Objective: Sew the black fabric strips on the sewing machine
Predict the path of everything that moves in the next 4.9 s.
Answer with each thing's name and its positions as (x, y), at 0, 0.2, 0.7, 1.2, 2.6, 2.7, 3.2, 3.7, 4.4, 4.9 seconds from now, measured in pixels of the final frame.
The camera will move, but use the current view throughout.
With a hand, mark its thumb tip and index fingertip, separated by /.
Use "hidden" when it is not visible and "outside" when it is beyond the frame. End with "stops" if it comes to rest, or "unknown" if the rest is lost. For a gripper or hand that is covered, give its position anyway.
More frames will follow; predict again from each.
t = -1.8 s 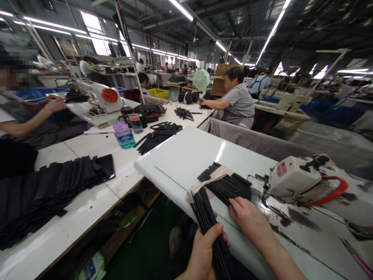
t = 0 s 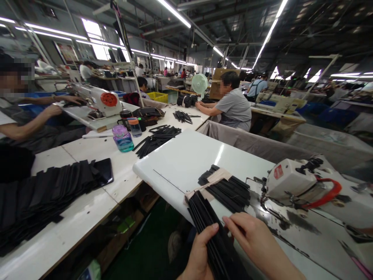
bunch of black fabric strips: (209, 229) (209, 228) (210, 232) (210, 229) outside outside outside (316, 240) (329, 249) (329, 247)
pink thread snips: (356, 260) (356, 260) (356, 260) (356, 260) (356, 260) (356, 260) (356, 260) outside outside outside
left hand: (216, 224)/(221, 224) (217, 225)/(219, 221) (223, 231)/(219, 225) (221, 228)/(217, 218) outside outside outside outside/(332, 235) outside (308, 275)/(315, 256)
right hand: (224, 221)/(228, 237) (220, 215)/(223, 225) (231, 204)/(225, 200) (226, 230)/(217, 220) outside/(285, 263) outside/(327, 266) (348, 272)/(334, 259) (323, 227)/(321, 221) outside unknown

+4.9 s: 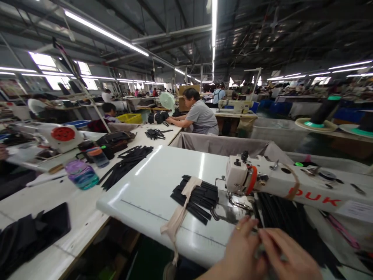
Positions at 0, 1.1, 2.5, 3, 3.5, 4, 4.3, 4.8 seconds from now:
bunch of black fabric strips: (195, 200) (184, 212) (174, 229) (160, 244) (160, 249) (163, 252) (166, 254) (164, 250)
left hand: (265, 254)/(267, 234) (191, 241)/(194, 239) (177, 234)/(184, 240) (167, 236)/(174, 247) (169, 233)/(172, 246) (175, 239)/(176, 248) (178, 240)/(183, 242) (174, 234)/(176, 245)

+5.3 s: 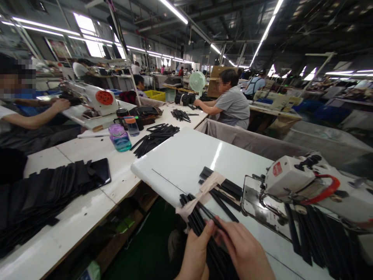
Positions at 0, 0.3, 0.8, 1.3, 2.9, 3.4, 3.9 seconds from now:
bunch of black fabric strips: (202, 229) (197, 227) (205, 230) (202, 229) hidden outside (343, 247)
beige cloth tie: (200, 194) (200, 194) (200, 194) (200, 194) (200, 194) (200, 194) (211, 189)
right hand: (223, 232)/(217, 221) (227, 207)/(226, 202) (226, 243)/(216, 226) (234, 194)/(227, 188) unknown

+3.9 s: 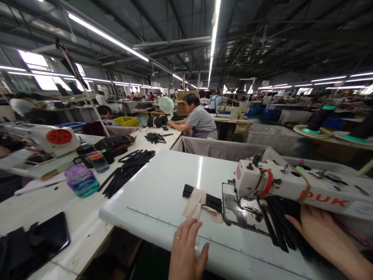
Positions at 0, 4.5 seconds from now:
bunch of black fabric strips: (300, 224) (303, 236)
beige cloth tie: (194, 208) (176, 193)

